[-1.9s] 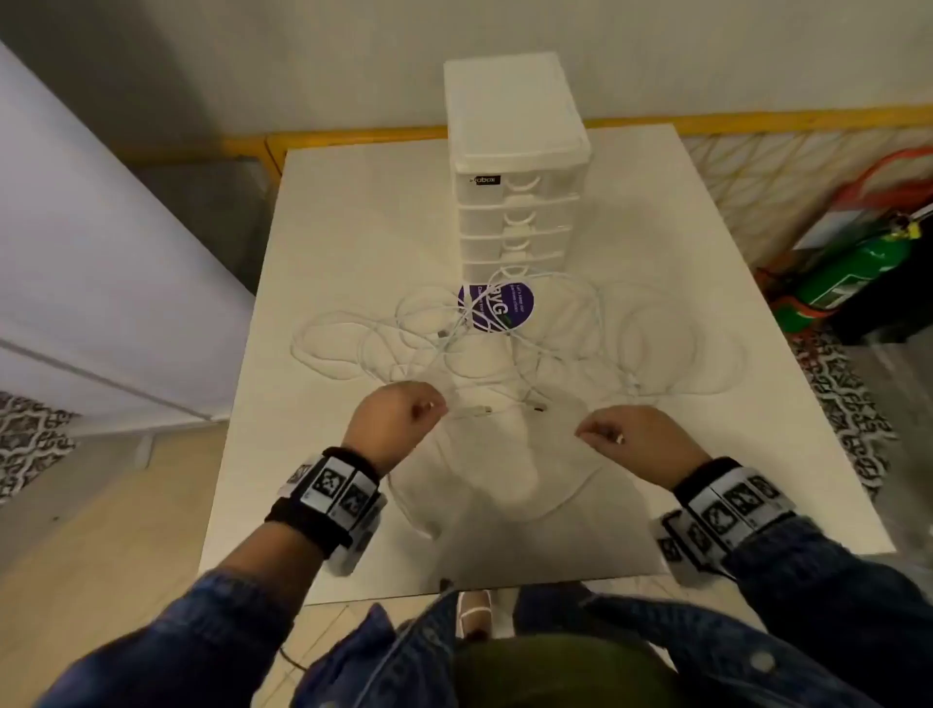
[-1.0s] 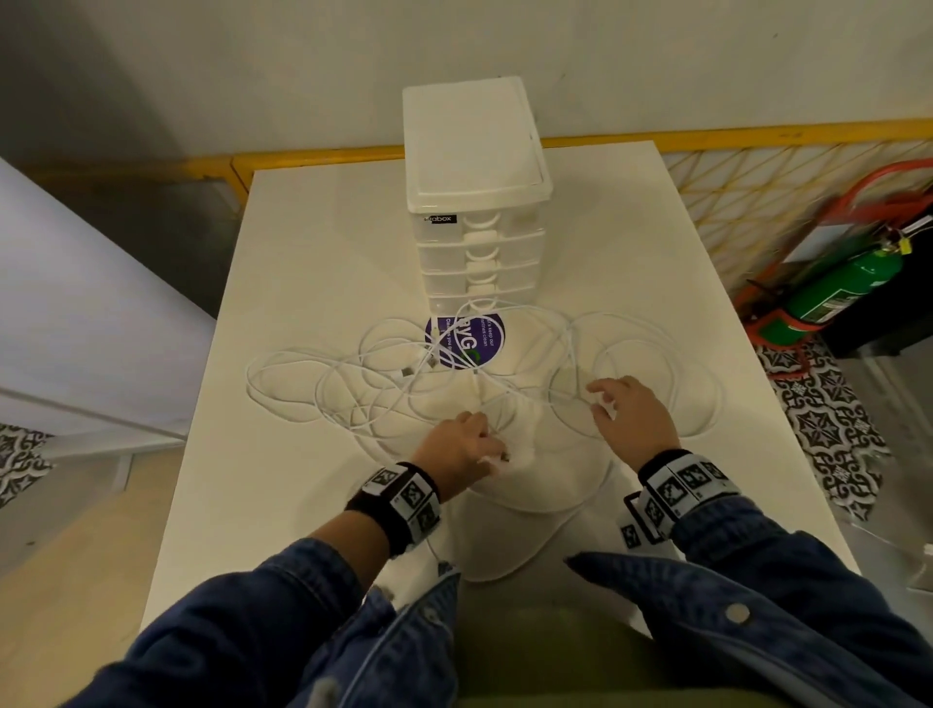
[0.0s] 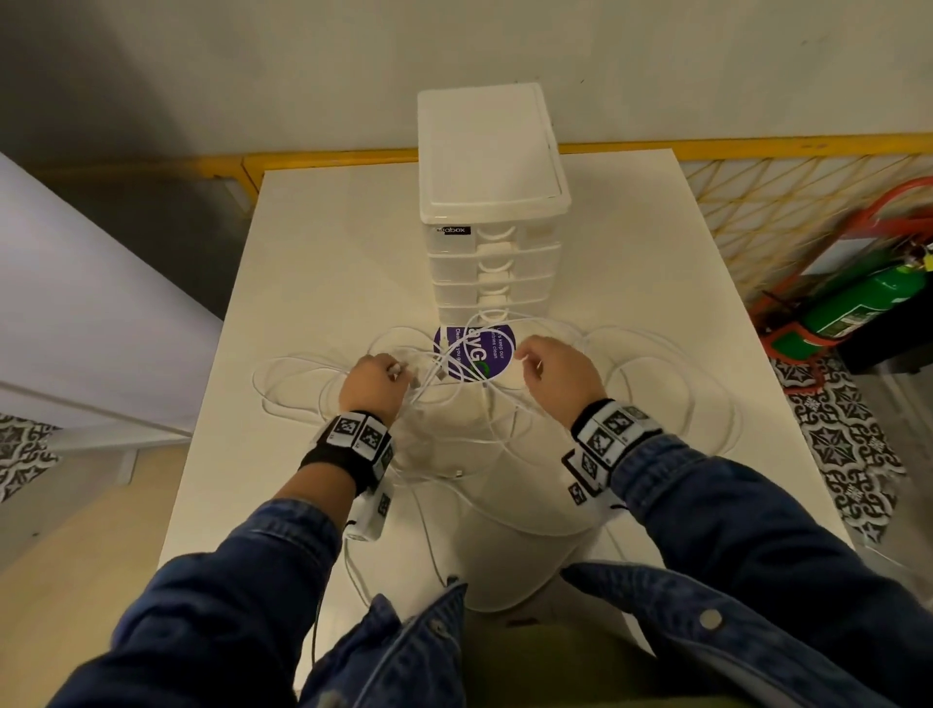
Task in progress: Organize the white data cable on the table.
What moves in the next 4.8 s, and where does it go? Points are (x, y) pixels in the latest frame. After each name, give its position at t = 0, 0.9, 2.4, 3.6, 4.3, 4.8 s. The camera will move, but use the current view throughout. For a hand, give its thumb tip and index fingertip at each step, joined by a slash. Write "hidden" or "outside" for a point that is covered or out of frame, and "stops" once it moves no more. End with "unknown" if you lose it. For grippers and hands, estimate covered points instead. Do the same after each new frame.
bunch of white data cables: (474, 401) (467, 412) (435, 416) (434, 370) (444, 375) (456, 434)
left hand: (410, 374)/(401, 375) (391, 384)/(376, 361) (408, 382)/(396, 372) (420, 278)/(429, 285) (424, 295)/(426, 296) (435, 348)/(446, 353)
right hand: (530, 363)/(518, 361) (523, 390)/(499, 388) (436, 414)/(436, 411) (434, 289)/(436, 273) (475, 278)/(459, 281) (499, 319)/(480, 338)

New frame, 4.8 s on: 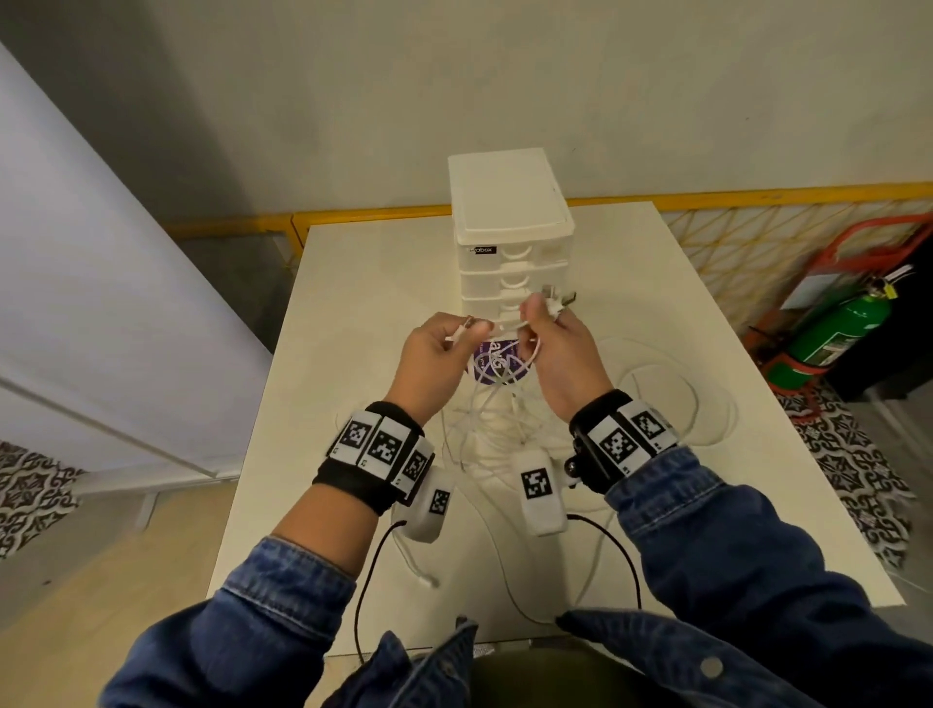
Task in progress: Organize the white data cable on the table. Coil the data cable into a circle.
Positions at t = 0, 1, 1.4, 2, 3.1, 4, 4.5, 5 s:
bunch of white data cables: (499, 391) (547, 392) (546, 382) (536, 370) (545, 340) (560, 268) (503, 275) (574, 328)
left hand: (481, 323)/(488, 329) (572, 301)/(558, 274) (562, 299)/(555, 290) (508, 288)/(510, 286) (537, 253)/(515, 295) (541, 173)/(566, 201) (469, 169)/(486, 185) (565, 289)/(519, 310)
right hand: (531, 296)/(517, 311) (526, 348)/(513, 291) (526, 359)/(556, 266) (544, 315)/(519, 323) (543, 331)/(544, 332) (556, 296)/(551, 304) (523, 362)/(534, 371) (571, 338)/(567, 325)

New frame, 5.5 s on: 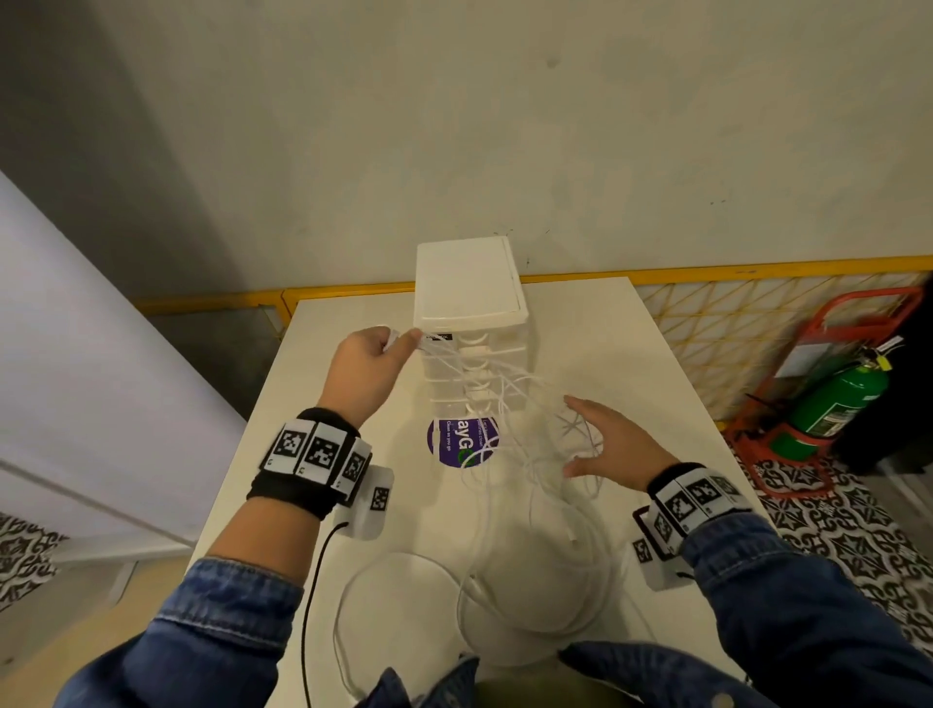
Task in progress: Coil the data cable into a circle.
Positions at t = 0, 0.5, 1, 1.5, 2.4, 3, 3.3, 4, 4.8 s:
bunch of white data cables: (510, 416) (514, 377) (450, 342) (444, 395) (490, 384) (422, 318) (400, 313) (456, 350) (479, 408)
left hand: (418, 328)/(394, 363) (501, 366)/(467, 414) (375, 243)/(403, 273) (431, 328)/(427, 355) (427, 293)/(413, 330) (342, 239)/(373, 259) (372, 257)/(389, 265) (403, 281)/(394, 316) (499, 352)/(478, 395)
right hand: (558, 472)/(562, 398) (510, 362)/(500, 355) (504, 436)/(508, 448) (496, 415)/(485, 410) (533, 435)/(549, 378) (499, 416)/(492, 417) (473, 444)/(462, 441) (530, 450)/(545, 455) (496, 377)/(484, 360)

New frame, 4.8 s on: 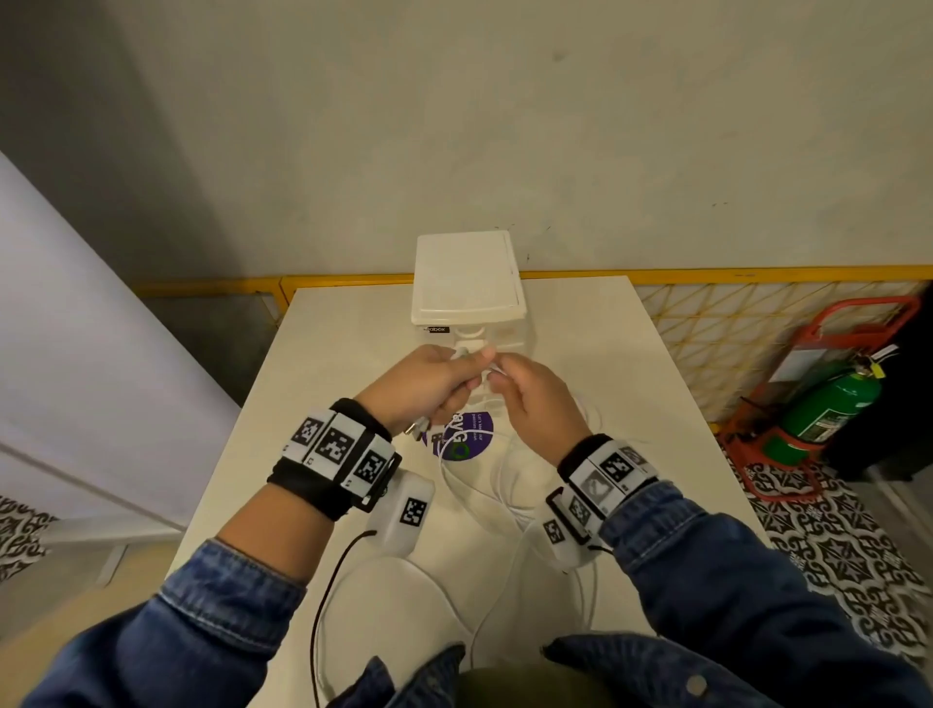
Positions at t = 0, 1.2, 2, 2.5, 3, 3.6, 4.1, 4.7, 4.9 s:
bunch of white data cables: (474, 401) (486, 367) (401, 341) (481, 375) (500, 405) (482, 455) (500, 466) (434, 390) (402, 382)
left hand: (496, 347)/(473, 389) (475, 307)/(479, 363) (370, 267)/(385, 300) (496, 334)/(477, 391) (542, 417)/(519, 425) (541, 428)/(564, 447) (544, 418)/(578, 429) (450, 341)/(476, 317) (406, 332)/(431, 309)
right hand: (492, 371)/(480, 354) (516, 373)/(501, 382) (455, 422)/(448, 426) (473, 378)/(492, 348) (525, 323)/(509, 356) (505, 349)/(490, 368) (506, 345)/(494, 376) (511, 442)/(507, 468) (520, 451)/(510, 462)

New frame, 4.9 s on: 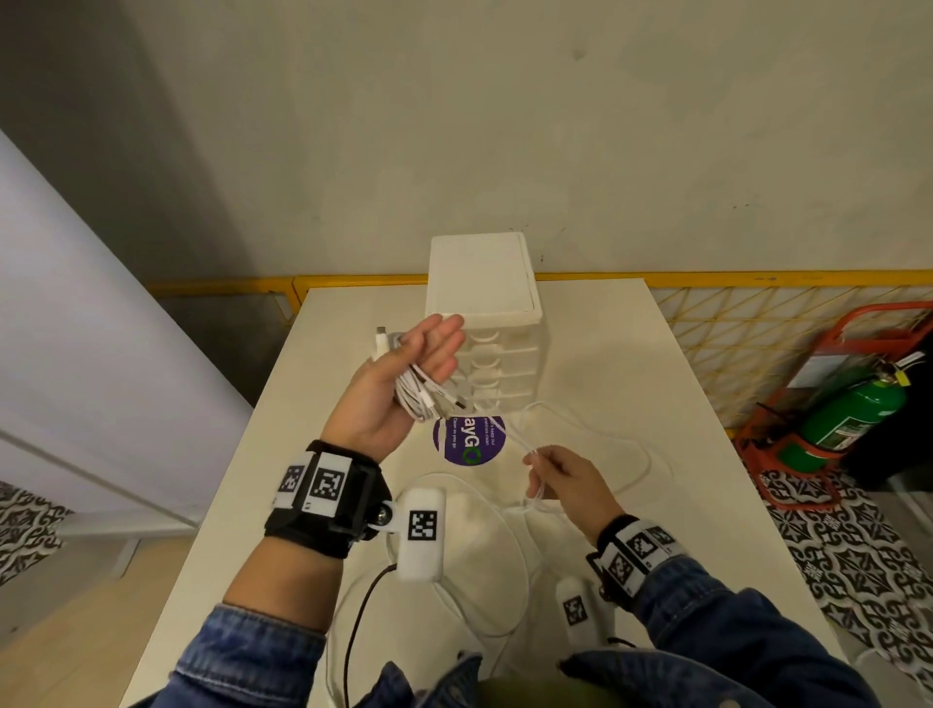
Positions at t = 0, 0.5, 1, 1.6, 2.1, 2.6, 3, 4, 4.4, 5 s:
bunch of white data cables: (417, 388) (348, 358) (446, 425) (459, 416) (401, 413) (389, 403) (424, 406) (399, 363) (479, 403) (442, 353)
left hand: (422, 339)/(447, 316) (373, 330)/(376, 311) (457, 363)/(498, 405) (439, 347)/(460, 370) (357, 345)/(382, 365) (335, 337)/(372, 362) (460, 384)/(457, 426) (375, 283)/(385, 319) (504, 340)/(495, 377) (387, 264)/(435, 292)
right hand: (534, 459)/(524, 470) (465, 477)/(465, 488) (488, 348)/(475, 357) (492, 417)/(494, 425) (498, 473)/(479, 468) (494, 492)/(474, 479) (461, 463)/(447, 457) (565, 490)/(568, 466) (501, 392)/(533, 312) (488, 429)/(490, 447)

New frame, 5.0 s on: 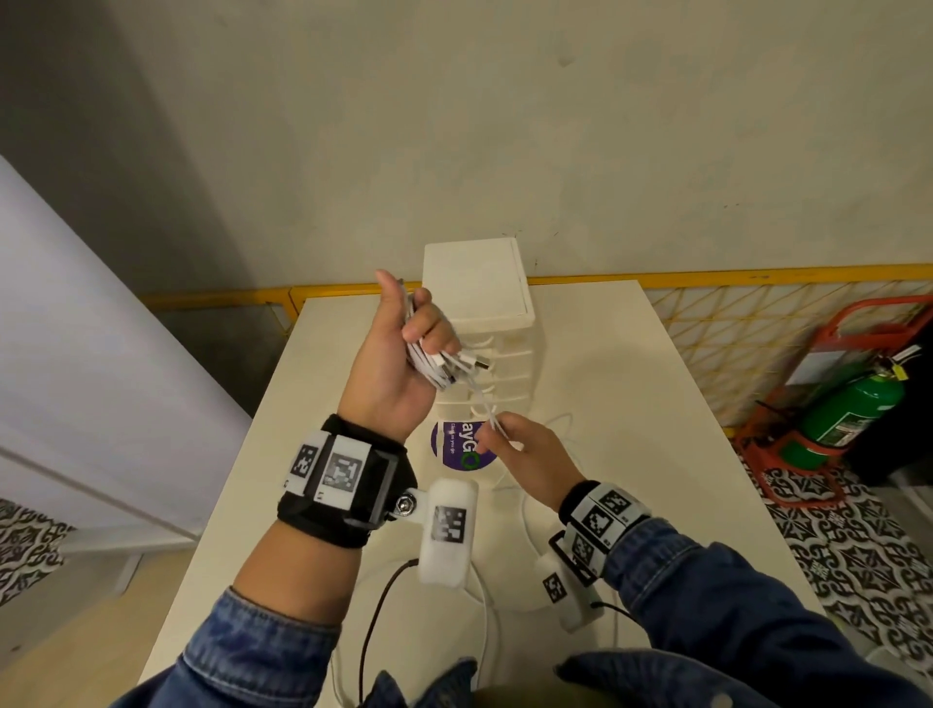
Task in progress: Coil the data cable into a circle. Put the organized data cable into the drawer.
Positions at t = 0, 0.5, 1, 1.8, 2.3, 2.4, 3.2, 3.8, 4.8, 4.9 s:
bunch of white data cables: (434, 358) (320, 329) (379, 376) (441, 371) (385, 372) (373, 366) (474, 438) (469, 402) (395, 372) (404, 388)
left hand: (376, 271)/(424, 298) (265, 276)/(308, 285) (415, 354)/(431, 391) (402, 304)/(440, 352) (323, 302)/(364, 323) (338, 309)/(363, 329) (515, 414)/(505, 456) (464, 331)/(487, 395) (463, 375)/(426, 415) (472, 397)/(429, 432)
right hand: (483, 432)/(486, 451) (506, 461)/(502, 471) (488, 411)/(478, 424) (513, 434)/(499, 443) (490, 487)/(474, 474) (483, 507)/(463, 490) (516, 388)/(518, 383) (498, 401)/(489, 369) (495, 449)/(462, 441) (497, 436)/(469, 429)

